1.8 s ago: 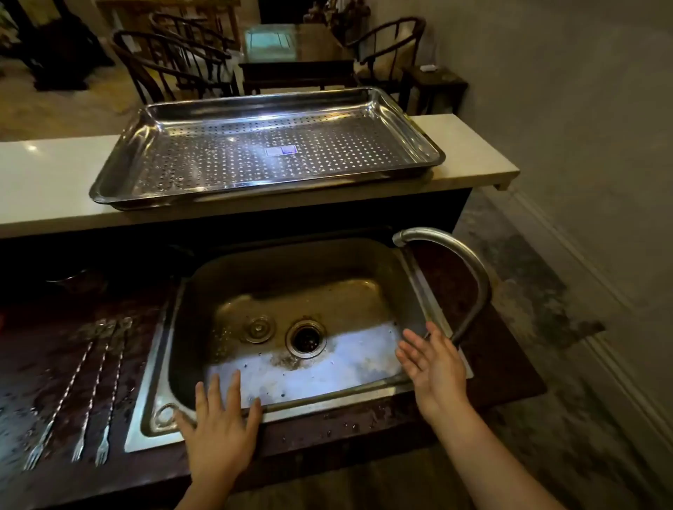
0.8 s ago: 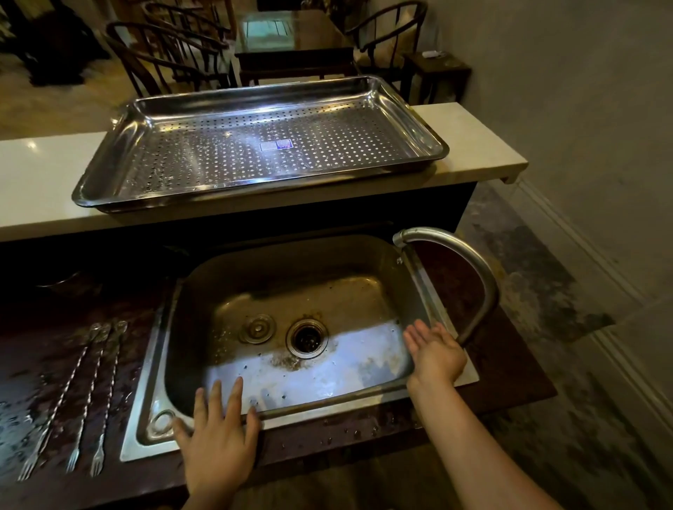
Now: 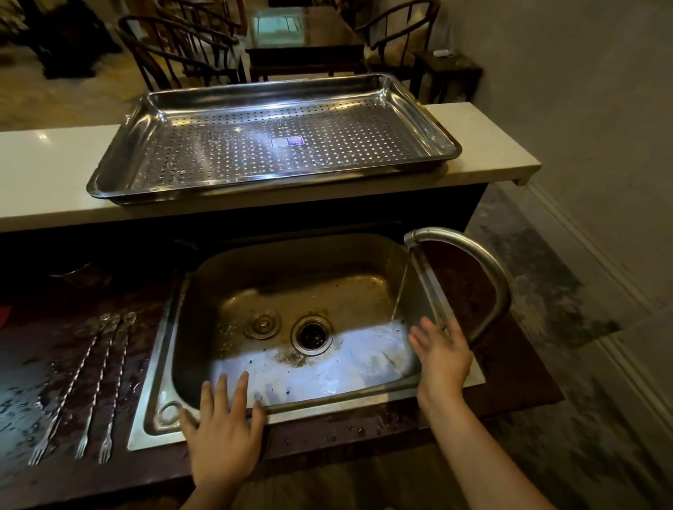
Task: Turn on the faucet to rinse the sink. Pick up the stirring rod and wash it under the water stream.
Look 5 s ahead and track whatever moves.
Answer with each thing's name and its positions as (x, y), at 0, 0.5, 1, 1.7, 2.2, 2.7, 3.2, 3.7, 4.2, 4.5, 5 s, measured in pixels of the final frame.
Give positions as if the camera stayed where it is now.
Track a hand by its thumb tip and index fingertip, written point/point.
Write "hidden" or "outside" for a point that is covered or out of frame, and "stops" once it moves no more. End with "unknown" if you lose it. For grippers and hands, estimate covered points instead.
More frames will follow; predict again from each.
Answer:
twisted metal stirring rod: (119, 387) (119, 387) (119, 387) (119, 387) (115, 356) (135, 358) (258, 378) (319, 382) (308, 361) (284, 342) (317, 327)
left hand: (258, 400)/(243, 370) (257, 401)/(239, 371) (229, 394)/(219, 377) (109, 398)/(116, 396) (114, 386)/(119, 393) (139, 382)/(137, 383) (248, 395)/(254, 383) (302, 414)/(304, 406) (293, 393)/(299, 382) (263, 380)/(272, 365) (293, 361)/(300, 351)
right hand: (433, 330)/(450, 319) (317, 368)/(315, 359) (275, 389)/(284, 388) (276, 385)/(285, 386) (274, 386)/(285, 388) (276, 387)/(285, 387) (313, 337)/(303, 340) (353, 327)/(347, 328) (354, 313)/(346, 312) (328, 311)/(330, 305) (354, 297)/(356, 291)

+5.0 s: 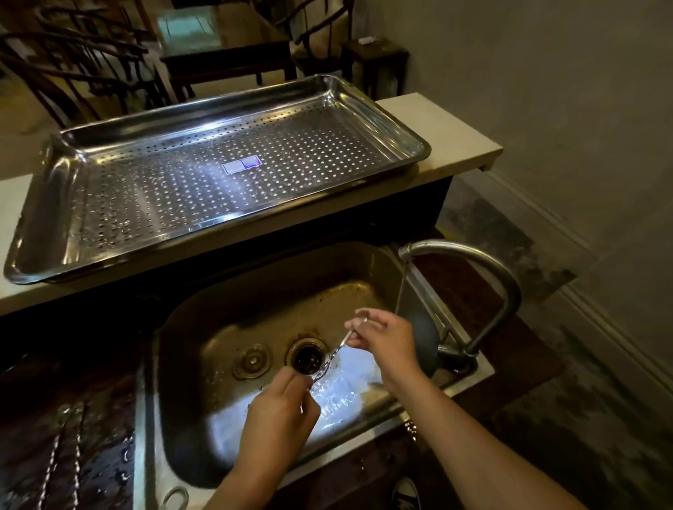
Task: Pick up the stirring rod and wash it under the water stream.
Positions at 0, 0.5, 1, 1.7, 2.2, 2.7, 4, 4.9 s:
twisted metal stirring rod: (324, 367) (338, 371) (350, 374) (360, 359) (357, 354) (360, 352) (379, 340) (379, 339)
left hand: (306, 410)/(312, 398) (317, 403)/(326, 392) (324, 404)/(334, 392) (334, 374)/(342, 368) (336, 370)/(343, 364) (336, 368)/(344, 363) (349, 360)/(363, 363) (350, 360)/(361, 366)
right hand: (353, 321)/(353, 314) (365, 316)/(360, 316) (371, 326)/(368, 321) (382, 320)/(382, 316) (379, 320)/(383, 312) (388, 306)/(385, 309) (389, 300)/(378, 307) (399, 286)/(387, 294)

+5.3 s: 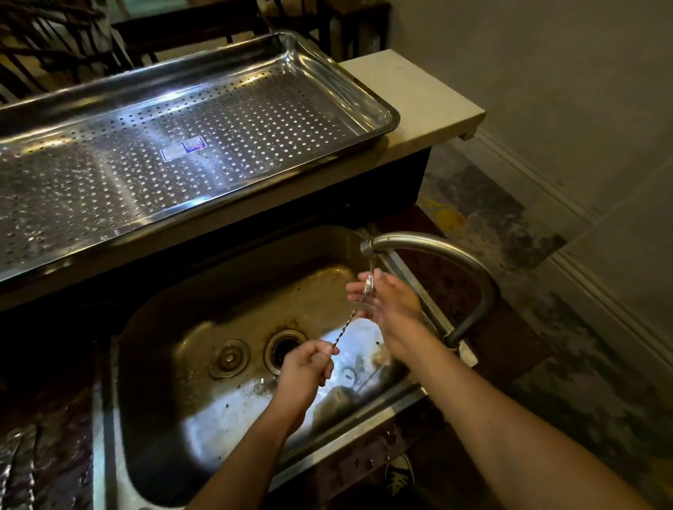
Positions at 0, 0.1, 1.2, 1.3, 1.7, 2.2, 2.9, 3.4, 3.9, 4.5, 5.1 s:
twisted metal stirring rod: (339, 338) (339, 333) (362, 302) (362, 304) (363, 313) (372, 323) (318, 299) (301, 308) (311, 313) (314, 330) (337, 322)
left hand: (324, 351)/(335, 357) (328, 345)/(338, 353) (362, 284)/(368, 289) (364, 282)/(372, 286) (353, 276)/(363, 272) (377, 269)/(381, 275) (269, 267)/(280, 271) (223, 310)/(238, 310) (245, 342)/(250, 338) (270, 364)/(278, 371) (301, 355)/(311, 353)
right hand: (372, 271)/(358, 277) (354, 291)/(344, 289) (360, 307)/(354, 295) (358, 304)/(352, 289) (352, 279)/(340, 277) (366, 285)/(348, 285) (334, 296)/(352, 321) (352, 284)/(355, 287) (370, 276)/(360, 282) (339, 297)/(331, 300) (365, 277)/(356, 288)

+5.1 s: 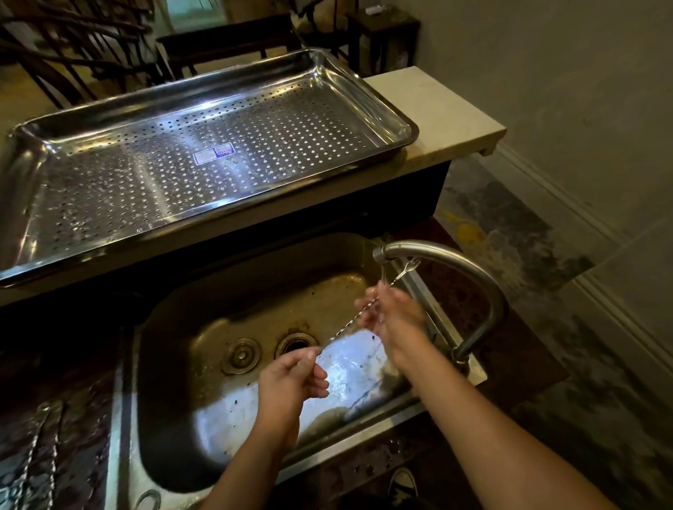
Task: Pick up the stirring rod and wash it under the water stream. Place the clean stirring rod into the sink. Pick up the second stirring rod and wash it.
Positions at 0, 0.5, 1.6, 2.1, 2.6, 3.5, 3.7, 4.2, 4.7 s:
twisted metal stirring rod: (347, 326) (371, 317) (320, 318) (238, 375) (203, 391) (229, 390) stops
twisted metal stirring rod: (55, 463) (55, 463) (55, 463) (55, 463) (55, 463) outside outside outside outside
left hand: (310, 356)/(320, 355) (366, 331)/(366, 339) (259, 335)/(266, 337) (247, 375)/(250, 374) (195, 409)/(198, 410) (48, 490)/(43, 489) (38, 501)/(43, 493) (54, 490)/(43, 503) (107, 465)/(103, 450)
right hand: (378, 284)/(367, 295) (393, 274)/(386, 279) (363, 301)/(367, 297) (288, 423)/(284, 430) (275, 430)/(287, 428) (275, 426)/(292, 433) (275, 426)/(293, 432) (273, 426)/(288, 434) (281, 429)/(295, 435)

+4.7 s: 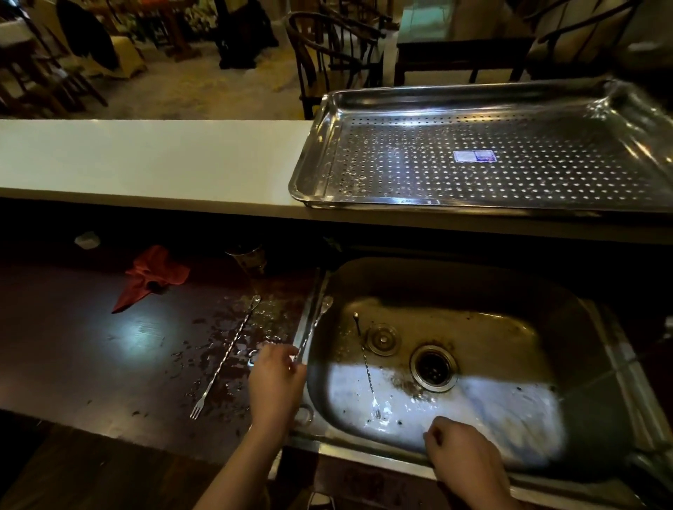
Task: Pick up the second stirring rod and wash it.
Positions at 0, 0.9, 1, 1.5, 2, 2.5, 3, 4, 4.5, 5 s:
twisted metal stirring rod: (298, 355) (443, 397) (445, 396) (448, 395) (447, 392) (447, 392) (450, 390) (469, 397) (500, 401) (511, 397)
left hand: (297, 366)/(297, 353) (427, 412)/(440, 404) (428, 411)/(441, 403) (430, 409)/(445, 403) (428, 406)/(442, 399) (425, 410)/(441, 405) (428, 404)/(444, 398) (449, 401)/(461, 401) (480, 402)/(494, 410) (492, 396)/(506, 408)
right hand: (427, 428)/(437, 441) (488, 362)/(481, 357) (486, 365)/(484, 358) (492, 368)/(485, 363) (493, 365)/(490, 355) (490, 365)/(488, 361) (508, 358)/(502, 360) (490, 365)/(484, 362) (524, 373)/(529, 368) (556, 384)/(575, 362)

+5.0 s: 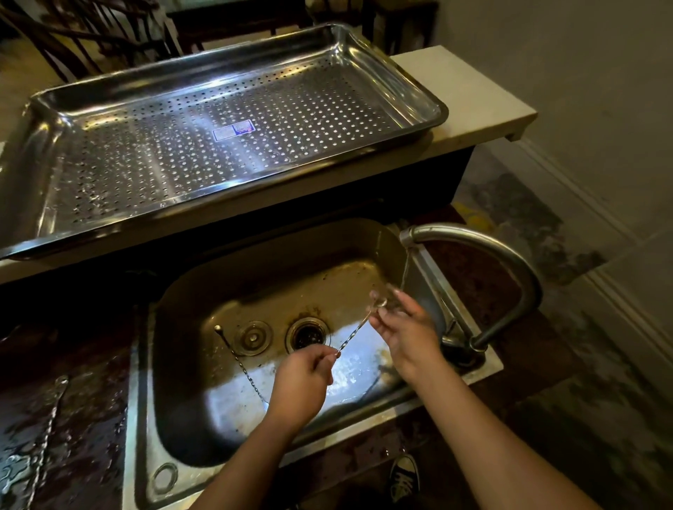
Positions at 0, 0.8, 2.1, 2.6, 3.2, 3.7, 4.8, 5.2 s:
twisted metal stirring rod: (341, 348) (351, 331) (352, 330) (363, 321) (379, 311) (376, 313) (397, 295) (392, 288)
left hand: (331, 354)/(342, 359) (343, 334)/(348, 335) (340, 337)/(349, 339) (349, 331)/(359, 335) (372, 319)/(384, 323) (371, 323)/(381, 330) (396, 298)/(404, 296) (398, 285)/(405, 283)
right hand: (378, 313)/(385, 288) (384, 293)/(386, 279) (384, 283)/(381, 284) (390, 269)/(379, 274) (386, 286)/(380, 287) (387, 274)/(380, 279) (399, 271)/(396, 267) (393, 256)/(385, 257)

